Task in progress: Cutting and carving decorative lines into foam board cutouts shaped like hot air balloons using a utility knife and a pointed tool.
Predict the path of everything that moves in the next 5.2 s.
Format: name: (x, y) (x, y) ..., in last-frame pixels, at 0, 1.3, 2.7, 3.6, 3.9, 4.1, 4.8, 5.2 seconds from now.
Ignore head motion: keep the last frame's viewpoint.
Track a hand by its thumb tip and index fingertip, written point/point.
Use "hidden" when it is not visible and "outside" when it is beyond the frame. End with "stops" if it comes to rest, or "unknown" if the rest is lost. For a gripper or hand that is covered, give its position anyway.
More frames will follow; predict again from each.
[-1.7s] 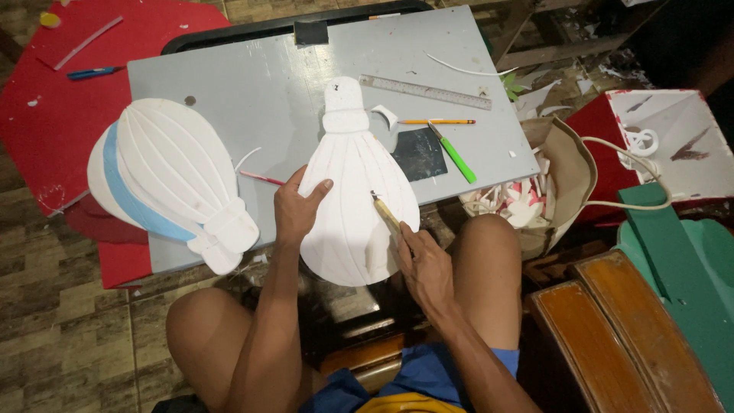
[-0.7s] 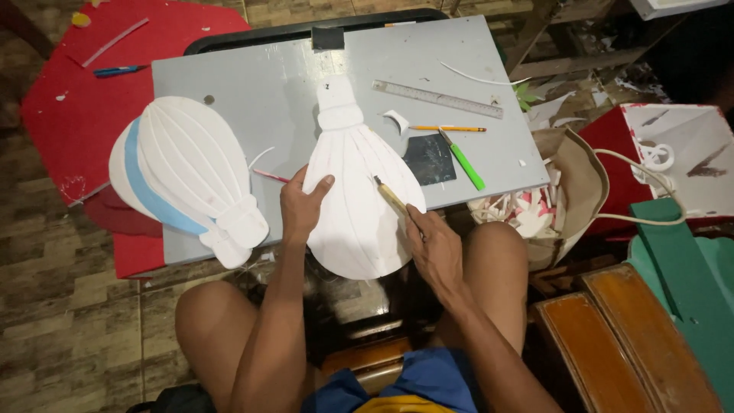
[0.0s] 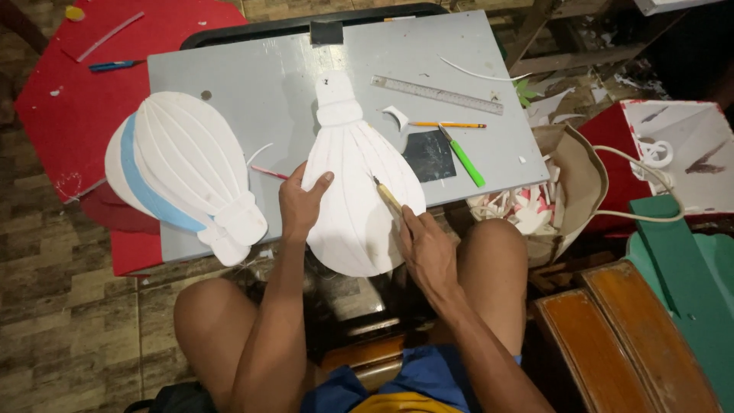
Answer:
wooden-handled carving knife: (390, 198) (393, 210) (393, 223) (396, 243) (396, 246) (403, 251) (385, 177) (502, 167)
right hand: (404, 225)/(406, 209) (404, 235)/(402, 219) (408, 244)/(406, 236) (405, 258)/(408, 269) (407, 274)/(416, 255) (419, 285)/(419, 268) (392, 207)/(396, 204) (488, 190)/(484, 208)

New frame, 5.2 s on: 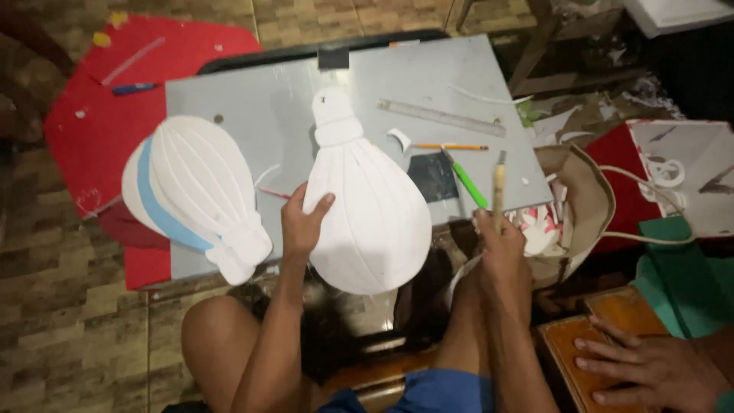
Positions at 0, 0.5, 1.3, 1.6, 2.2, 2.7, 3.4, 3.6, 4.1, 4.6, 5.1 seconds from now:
white foam hot air balloon cutout: (362, 204) (360, 201) (363, 219) (362, 221) (361, 229) (367, 231) stops
wooden-handled carving knife: (499, 189) (429, 192) (437, 198) (473, 183) (385, 188) (388, 187) (389, 190) (394, 194) (386, 193) (380, 198) (380, 199)
left hand: (334, 196)/(319, 184) (370, 190)/(305, 146) (340, 158)/(312, 141) (331, 163)/(318, 145) (341, 171)/(325, 149) (347, 172)/(330, 149) (346, 171)/(330, 148) (346, 172)/(330, 148) (349, 174)/(329, 152) stops
right hand: (485, 213)/(482, 230) (415, 209)/(417, 207) (422, 219)/(421, 213) (451, 210)/(455, 195) (406, 215)/(402, 194) (410, 214)/(407, 195) (410, 218)/(408, 200) (414, 223)/(412, 205) (407, 234)/(403, 205) (397, 239)/(394, 207) (395, 238)/(394, 208)

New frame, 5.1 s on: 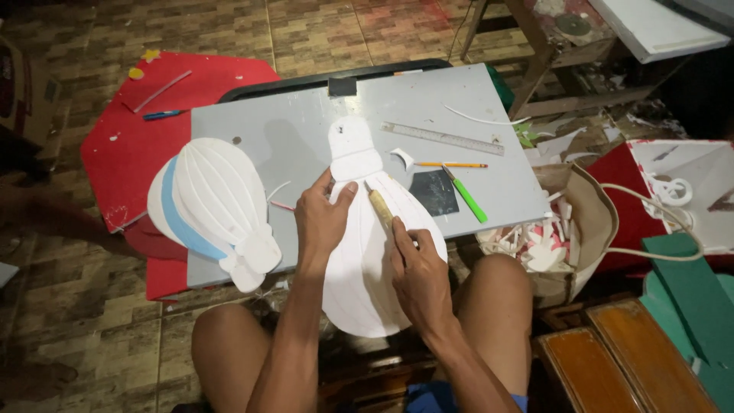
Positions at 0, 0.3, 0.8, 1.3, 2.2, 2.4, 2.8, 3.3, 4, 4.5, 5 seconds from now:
white foam hot air balloon cutout: (372, 241) (371, 242) (384, 236) (393, 197) (347, 165) (348, 165) (347, 168) (344, 168) stops
wooden-handled carving knife: (381, 208) (410, 212) (452, 209) (465, 186) (437, 203) (427, 215) (414, 214) (384, 203) stops
left hand: (351, 186)/(332, 168) (350, 185)/(329, 165) (359, 175)/(332, 160) (342, 190)/(331, 190) (322, 204)/(313, 194) stops
right hand: (394, 244)/(393, 216) (416, 247)/(421, 224) (438, 233)/(440, 237) (449, 204)/(448, 210) (444, 231)/(436, 224) (434, 239)/(429, 230) (425, 240)/(422, 229) (400, 226)/(395, 209) (393, 227)/(391, 209) stops

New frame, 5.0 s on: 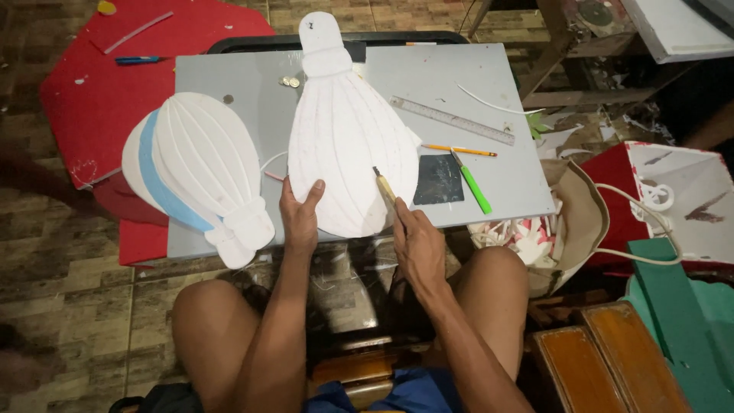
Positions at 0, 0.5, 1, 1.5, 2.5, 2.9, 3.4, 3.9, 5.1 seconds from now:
white foam hot air balloon cutout: (349, 141) (348, 141) (348, 141) (349, 140) (349, 140) (350, 140) (351, 141) (364, 133) (289, 278)
wooden-handled carving knife: (387, 189) (386, 190) (385, 191) (387, 196) (388, 208) (388, 212) (403, 239) (407, 160) (392, 232)
left hand: (325, 180)/(310, 170) (325, 180)/(311, 170) (326, 181)/(310, 170) (325, 181)/(311, 171) (324, 179)/(310, 171) (326, 180)/(312, 171) (321, 186)/(307, 169) (334, 177)/(320, 167) (308, 213)/(309, 200)
right hand: (397, 217)/(398, 197) (396, 217)/(397, 194) (394, 218)/(397, 199) (395, 228)/(394, 210) (400, 236)/(397, 220) (398, 243)/(399, 227) (412, 270)/(415, 253) (398, 188)/(403, 186) (368, 252)/(358, 247)

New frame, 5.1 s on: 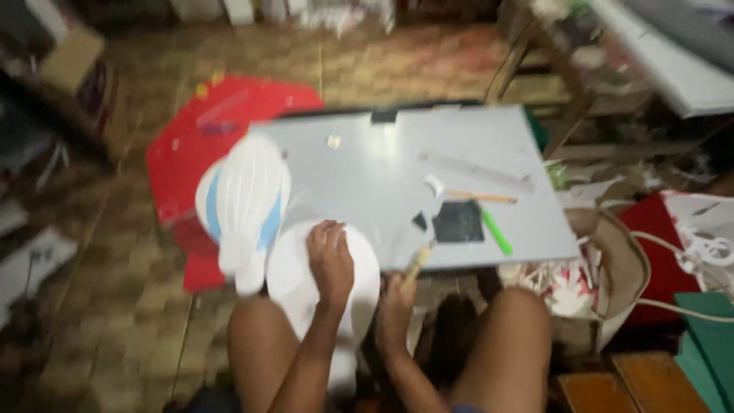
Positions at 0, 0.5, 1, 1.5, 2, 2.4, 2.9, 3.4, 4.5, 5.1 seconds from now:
white foam hot air balloon cutout: (322, 293) (381, 258) (408, 205) (405, 203) (406, 205) (407, 209) (375, 176) (423, 214) (400, 241) (398, 236)
wooden-handled carving knife: (419, 262) (464, 236) (497, 197) (497, 192) (498, 194) (499, 192) (517, 179) (490, 192) (462, 207) (438, 206)
left hand: (344, 237)/(345, 226) (327, 232)/(294, 216) (361, 206)/(361, 200) (357, 208)/(358, 201) (357, 210)/(359, 201) (360, 213)/(357, 200) (366, 227)/(367, 220) (342, 273)/(328, 264) (387, 232)/(373, 227) (383, 227)/(370, 226)
right hand: (395, 279)/(387, 273) (436, 253)/(447, 245) (475, 211)/(481, 208) (472, 211)/(478, 205) (473, 212)/(479, 207) (473, 211)/(481, 207) (485, 197)/(491, 187) (475, 215)/(476, 201) (471, 227)/(468, 219) (449, 229)/(448, 216)

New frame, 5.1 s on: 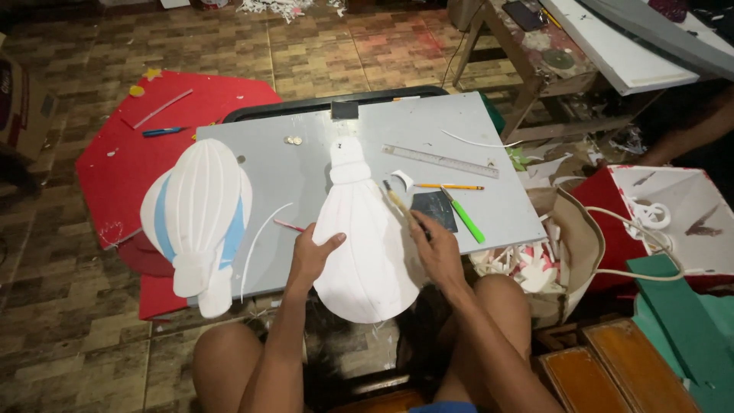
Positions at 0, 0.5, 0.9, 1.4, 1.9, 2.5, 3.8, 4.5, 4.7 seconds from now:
wooden-handled carving knife: (400, 205) (383, 195) (394, 206) (357, 212) (358, 209) (359, 207) (364, 210) (364, 214) (365, 216)
right hand: (415, 228)/(411, 215) (395, 217)/(393, 203) (408, 230)/(404, 214) (364, 250)/(367, 225) (366, 246)/(366, 217) (365, 243)/(368, 216) (372, 245)/(372, 219) stops

